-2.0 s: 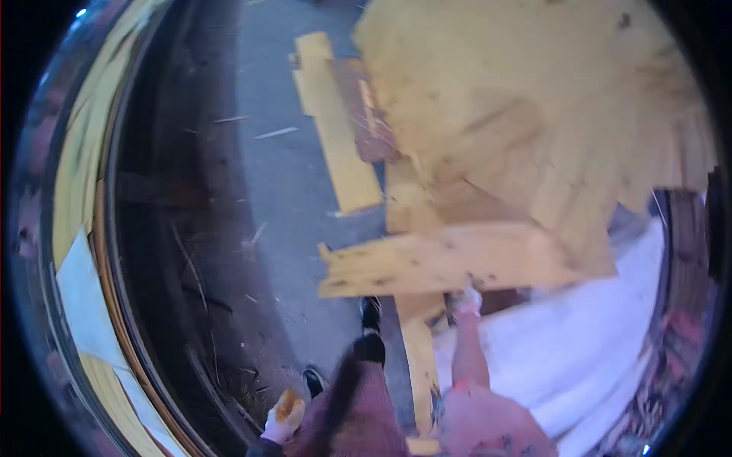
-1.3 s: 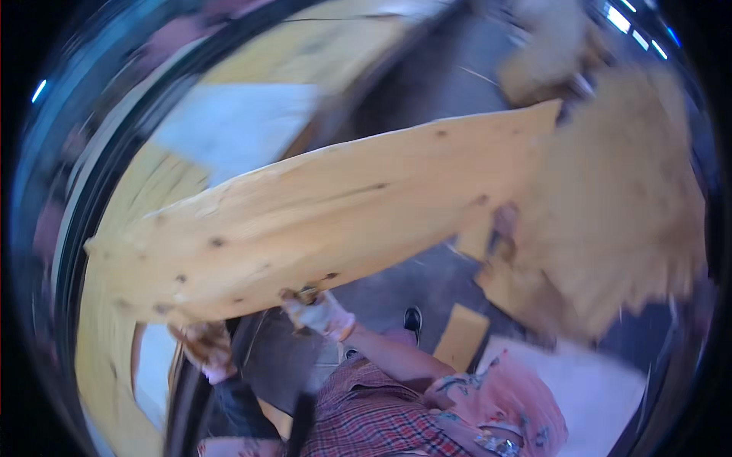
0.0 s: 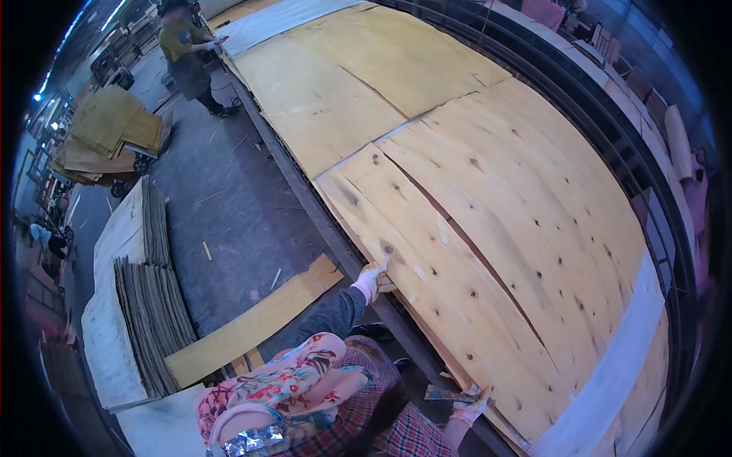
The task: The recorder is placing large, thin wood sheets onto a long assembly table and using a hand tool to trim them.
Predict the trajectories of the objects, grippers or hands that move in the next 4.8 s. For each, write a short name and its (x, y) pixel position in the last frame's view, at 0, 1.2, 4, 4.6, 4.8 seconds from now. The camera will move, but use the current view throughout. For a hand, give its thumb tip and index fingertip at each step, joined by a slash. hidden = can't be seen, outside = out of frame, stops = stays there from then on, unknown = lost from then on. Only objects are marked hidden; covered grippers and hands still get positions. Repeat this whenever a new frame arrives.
knotty yellow veneer strip: (423, 286) (435, 284) (458, 297) (504, 343) (504, 343)
hand trimming knife: (451, 394) (494, 325) (454, 388) outside (331, 446)
left hand: (387, 258)/(388, 260) (418, 263)/(414, 231) (418, 261)/(430, 233) (417, 226)/(432, 209) (472, 304)/(493, 291)
right hand: (492, 385)/(487, 381) (534, 326)/(523, 320) (487, 377)/(479, 376) outside (336, 445)/(334, 443)

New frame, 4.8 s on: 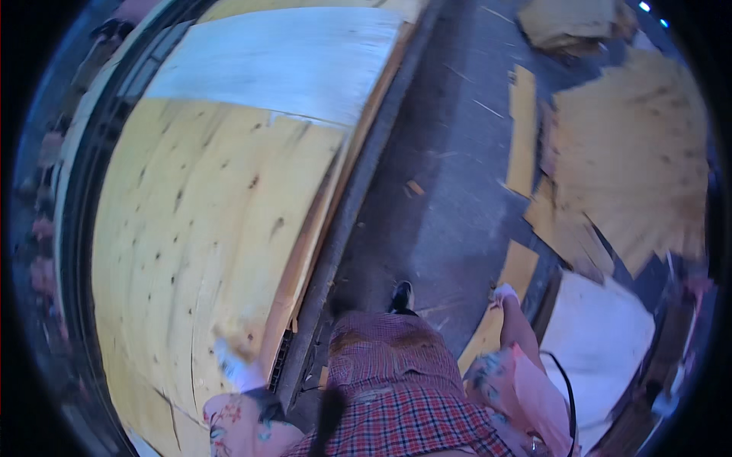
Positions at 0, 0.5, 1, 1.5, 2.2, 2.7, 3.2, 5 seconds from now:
hand trimming knife: (494, 297) (445, 207) (422, 194) (458, 147) (357, 94) (302, 111) (288, 84) (490, 339)
small veneer scrap: (415, 189) (415, 189) (420, 190) (441, 128) (297, 113) (282, 117) hidden hidden
left hand: (239, 346)/(216, 337) (413, 191)/(409, 183) (395, 218)/(396, 223) (448, 153)/(443, 160) (295, 125)/(276, 135) (296, 132)/(282, 122) (253, 147)/(239, 150) (509, 207)/(508, 200)
right hand: (490, 296)/(490, 295) (444, 208)/(453, 206) (419, 197)/(422, 194) (448, 148)/(442, 151) (322, 86)/(315, 83) (293, 109)/(299, 110) (266, 69)/(270, 75) (516, 346)/(505, 342)

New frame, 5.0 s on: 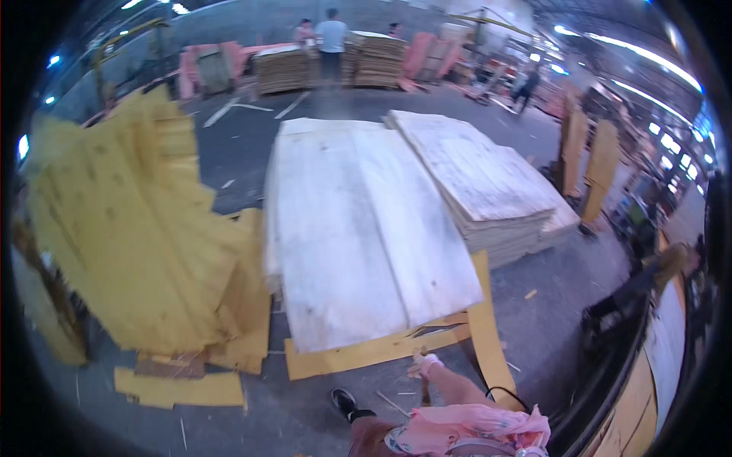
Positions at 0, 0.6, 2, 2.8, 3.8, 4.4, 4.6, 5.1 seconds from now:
hand trimming knife: (423, 379) (442, 355) (299, 384) hidden hidden (104, 440) outside hidden
narrow white veneer sheet: (421, 223) (429, 225) (188, 287) hidden hidden hidden hidden hidden
left hand: outside/(300, 454) (309, 372)/(304, 369) outside unknown
right hand: (414, 349)/(415, 356) (445, 323)/(444, 329) (285, 367)/(290, 371) unknown

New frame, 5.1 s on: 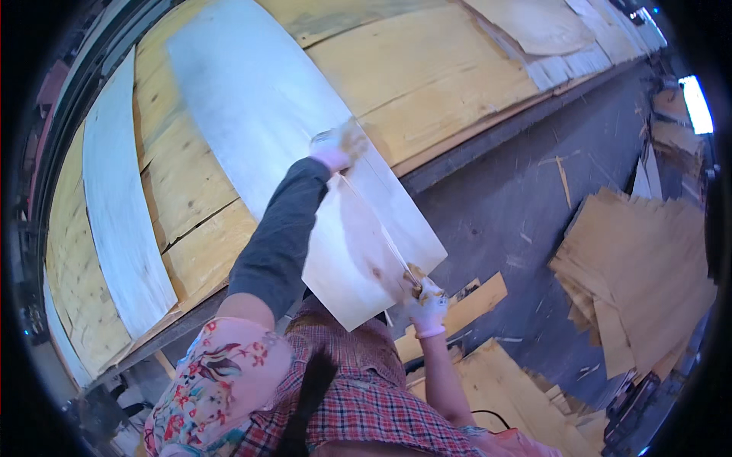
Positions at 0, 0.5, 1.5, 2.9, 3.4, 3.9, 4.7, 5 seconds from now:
hand trimming knife: (414, 286) (443, 208) (319, 68) (366, 106) (333, 135) hidden (427, 247) (323, 211)
narrow white veneer sheet: (303, 154) (291, 138) (268, 132) (305, 103) (274, 123) (281, 123) (249, 141) (192, 142)
thin white veneer sliver: (380, 232) (354, 169) hidden hidden hidden hidden hidden hidden
left hand: (359, 151)/(345, 128) (342, 183)/(327, 143) (301, 142)/(306, 142) (285, 138)/(282, 135) (312, 131)/(305, 126) (321, 131)/(312, 120) (276, 282)/(279, 282) (186, 235)/(192, 239)
right hand: (409, 288)/(408, 275) (410, 212)/(416, 205) (360, 4)/(342, 22) (315, 93)/(312, 92) (307, 111)/(310, 120) unknown

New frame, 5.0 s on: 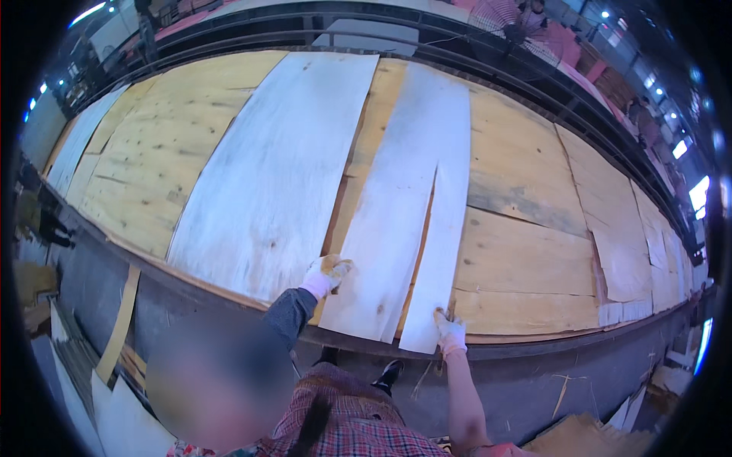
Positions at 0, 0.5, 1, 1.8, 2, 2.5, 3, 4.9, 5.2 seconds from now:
hand trimming knife: (446, 329) (441, 297) (439, 298) (431, 291) (427, 290) (292, 331) (185, 347) (162, 428) outside
narrow white veneer sheet: (406, 206) (398, 180) (387, 188) (398, 215) (387, 212) (392, 158) stops
left hand: (348, 266)/(344, 271) (341, 259)/(337, 269) (331, 261)/(328, 269) (321, 323)/(315, 327) (309, 319)/(318, 328) (267, 345)/(286, 360) outside outside outside
right hand: (435, 312)/(439, 317) (433, 296)/(445, 300) (429, 294)/(441, 301) (435, 291)/(440, 295) (426, 287)/(434, 291) (400, 282)/(404, 281) (160, 331)/(171, 344) (166, 433)/(168, 432) outside

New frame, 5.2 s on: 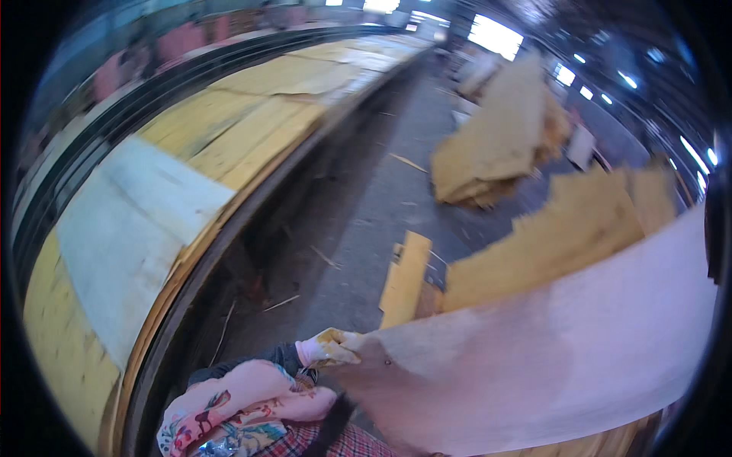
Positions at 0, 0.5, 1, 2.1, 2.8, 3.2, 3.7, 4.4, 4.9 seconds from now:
hand trimming knife: (398, 437) (446, 219) (322, 109) (284, 129) (279, 129) (272, 129) (249, 151) (224, 198) (250, 352)
wide white veneer sheet: (560, 360) (323, 29) (214, 63) (190, 106) (186, 103) (186, 107) (180, 129) (180, 129) hidden
left hand: (357, 361)/(370, 347) (273, 202)/(274, 197) (224, 173)/(221, 178) (214, 188)/(216, 200) (200, 163)/(189, 179) (212, 171)/(187, 175) (201, 176)/(186, 185) (436, 258)/(437, 258) (384, 249)/(383, 248)
right hand: (441, 444)/(445, 442) (437, 197)/(439, 196) (317, 111)/(320, 115) (278, 131)/(286, 132) (274, 132)/(282, 133) (269, 129)/(276, 128) (228, 151)/(236, 151) (202, 203)/(209, 213) (277, 378)/(275, 370)

